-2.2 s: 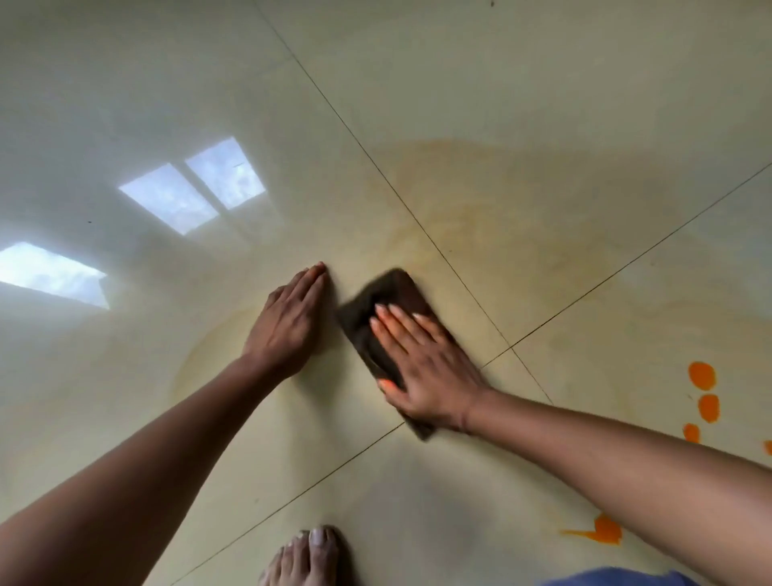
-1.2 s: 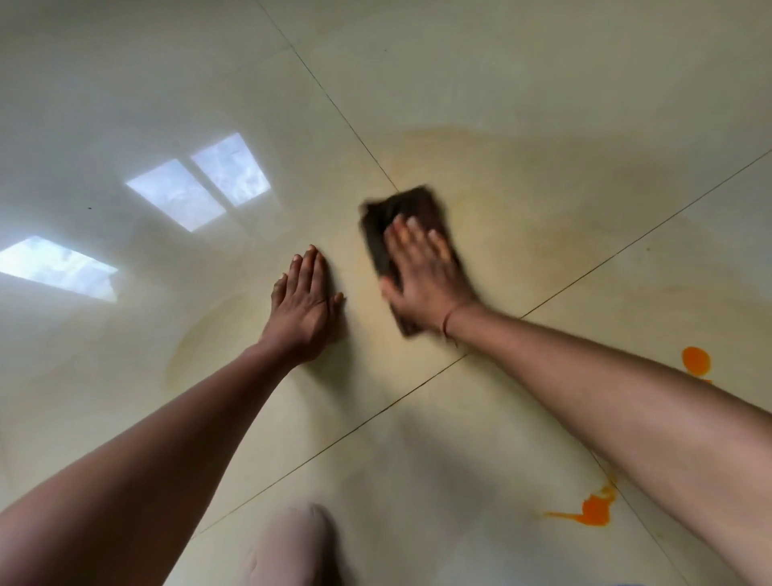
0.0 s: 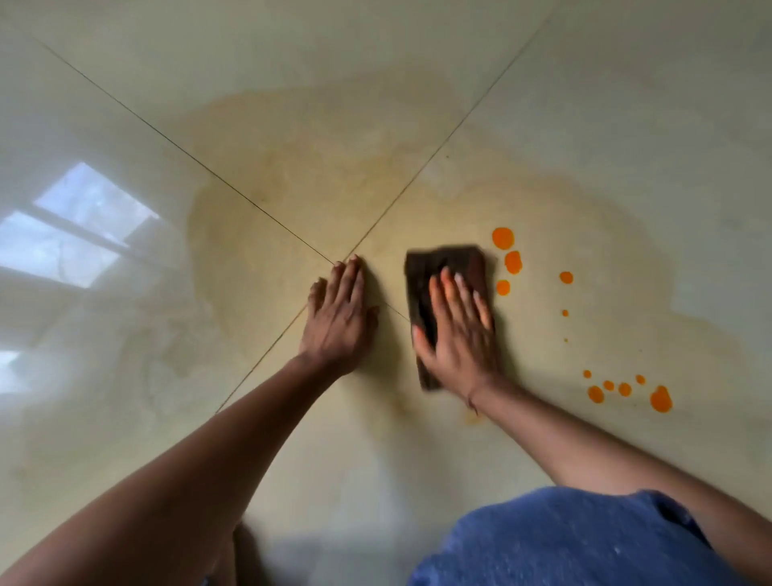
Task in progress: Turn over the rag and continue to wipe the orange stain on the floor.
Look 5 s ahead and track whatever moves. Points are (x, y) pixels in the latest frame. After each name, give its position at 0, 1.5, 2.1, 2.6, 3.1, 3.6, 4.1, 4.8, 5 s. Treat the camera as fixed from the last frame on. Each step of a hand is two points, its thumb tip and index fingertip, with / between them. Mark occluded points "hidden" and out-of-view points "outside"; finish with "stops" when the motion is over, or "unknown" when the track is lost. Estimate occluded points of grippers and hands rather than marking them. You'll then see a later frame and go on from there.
dark brown rag: (450, 317) (522, 268) (492, 305) (543, 232) (483, 202) (486, 321) (505, 326) (537, 345) (542, 352)
left hand: (373, 305)/(357, 261) (433, 295)/(394, 215) (422, 306)/(398, 211) (423, 310)/(398, 214) (420, 307)/(397, 213) (419, 308)/(399, 213) (419, 305)/(409, 237) (446, 328)/(442, 251) (446, 327)/(442, 252)
right hand: (417, 328)/(439, 282) (485, 276)/(519, 242) (467, 324)/(478, 272) (506, 238)/(534, 208) (448, 213)/(477, 179) (457, 339)/(475, 287) (483, 327)/(486, 312) (507, 377)/(514, 336) (530, 382)/(526, 355)

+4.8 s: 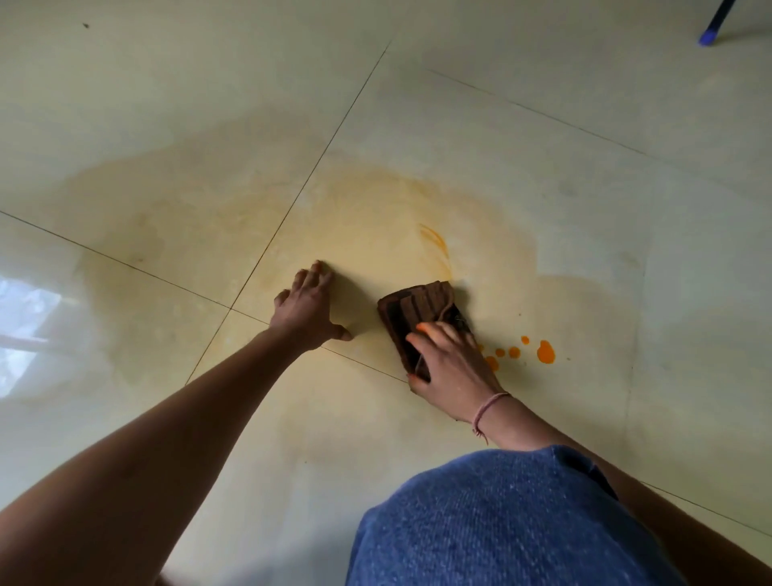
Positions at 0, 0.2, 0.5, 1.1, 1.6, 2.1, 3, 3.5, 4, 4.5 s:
dark brown rag: (427, 333) (433, 338) (444, 349) (463, 348) (449, 344) (429, 287) (454, 260) (508, 393) (557, 326) (464, 281)
left hand: (349, 339)/(331, 270) (349, 339)/(331, 270) (347, 339)/(330, 270) (376, 360)/(370, 278) (356, 335)/(330, 241) (354, 332)/(322, 240) (353, 330)/(323, 237) (425, 363)/(434, 272) (434, 372)/(439, 277) (416, 361)/(404, 272)
right hand: (407, 370)/(407, 330) (428, 368)/(421, 345) (466, 364)/(447, 346) (448, 375)/(446, 345) (417, 343)/(421, 306) (399, 287)/(407, 251) (423, 248)/(446, 223) (473, 392)/(490, 346) (523, 305)/(552, 287) (436, 267)/(458, 241)

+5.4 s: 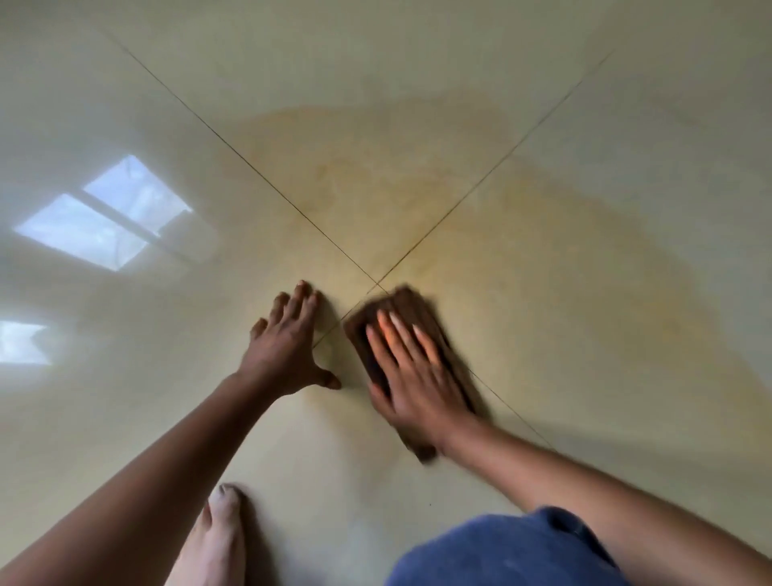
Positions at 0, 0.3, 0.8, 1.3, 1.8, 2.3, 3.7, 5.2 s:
dark brown rag: (408, 369) (408, 302) (341, 249) (297, 254) (539, 235) (696, 425) (455, 179) (254, 180)
left hand: (342, 385)/(314, 282) (337, 380)/(309, 283) (285, 325)/(239, 247) (279, 333)/(234, 254) (438, 312)/(426, 226) (549, 392)/(565, 294) (368, 250)/(340, 174) (240, 315)/(176, 240)
right hand: (374, 383)/(378, 332) (375, 299)/(395, 260) (303, 249)/(316, 208) (271, 268)/(257, 234) (510, 218)/(532, 192) (665, 403)/(690, 373) (417, 167)/(446, 138) (215, 192)/(220, 148)

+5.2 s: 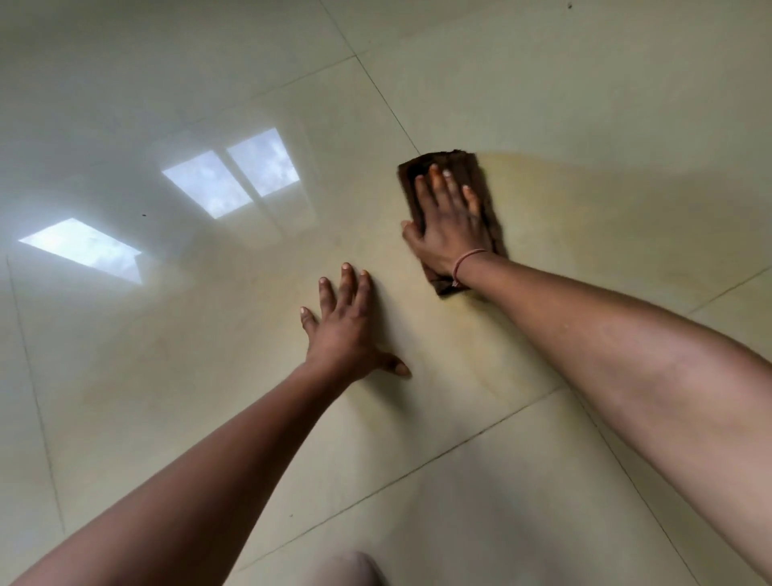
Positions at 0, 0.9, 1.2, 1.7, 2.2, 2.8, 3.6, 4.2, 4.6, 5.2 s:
dark brown rag: (449, 221) (739, 519) outside (723, 377) (487, 202) (455, 200) (524, 292) (659, 379) outside outside
left hand: (408, 370)/(362, 267) (626, 483)/(637, 366) (644, 503)/(659, 384) (548, 364)/(519, 271) (401, 247)/(365, 185) (369, 230)/(361, 191) (426, 264)/(422, 223) (574, 391)/(586, 340) (713, 506)/(728, 451) outside
right hand: (407, 224)/(424, 178) (692, 498)/(714, 444) outside (673, 346)/(712, 312) (447, 193)/(469, 156) (417, 197)/(428, 161) (483, 279)/(505, 238) (622, 362)/(639, 322) (767, 571)/outside outside

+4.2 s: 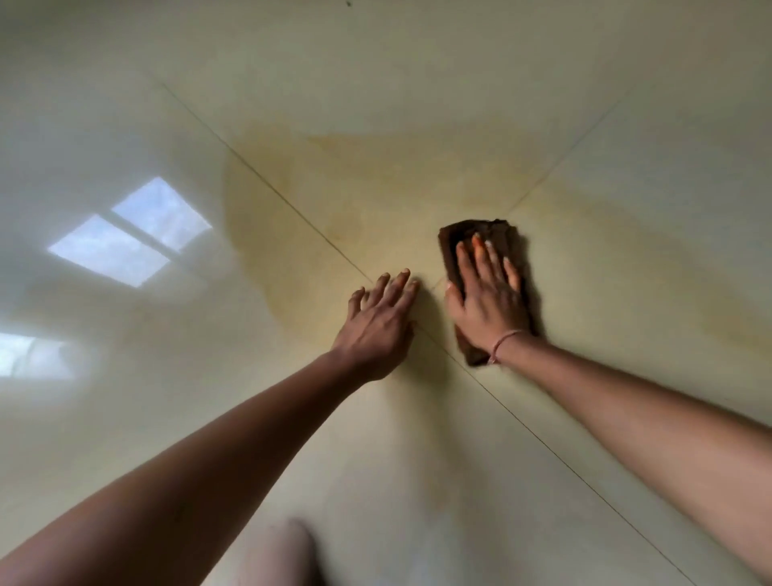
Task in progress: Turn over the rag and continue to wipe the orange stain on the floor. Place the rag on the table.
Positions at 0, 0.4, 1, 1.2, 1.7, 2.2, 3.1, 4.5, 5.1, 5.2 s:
dark brown rag: (485, 290) (634, 431) outside outside outside (498, 256) (560, 275) hidden hidden hidden
left hand: (413, 320)/(414, 275) (540, 377)/(543, 330) (650, 472)/(648, 390) (651, 467)/(649, 383) (567, 360)/(555, 287) (444, 318)/(424, 251) (492, 224)/(501, 248) unknown
right hand: (450, 285)/(463, 249) (596, 416)/(612, 372) outside outside (747, 416)/outside (462, 252)/(477, 214) (645, 193)/(600, 204) unknown

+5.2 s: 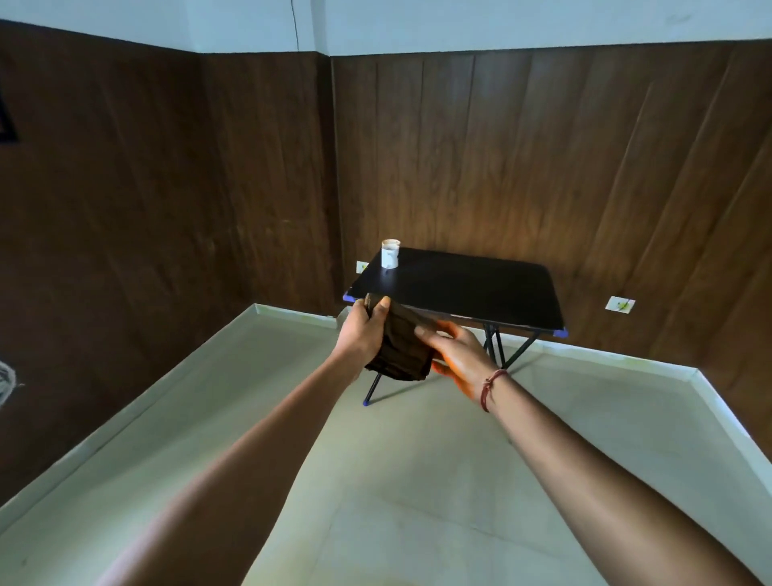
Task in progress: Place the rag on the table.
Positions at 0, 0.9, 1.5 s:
dark brown rag: (399, 340) (475, 248) (507, 300)
left hand: (383, 295)/(383, 307) (469, 240)/(461, 229) (500, 286)/(502, 289)
right hand: (416, 328)/(419, 324) (483, 243)/(490, 237) (516, 303)/(516, 300)

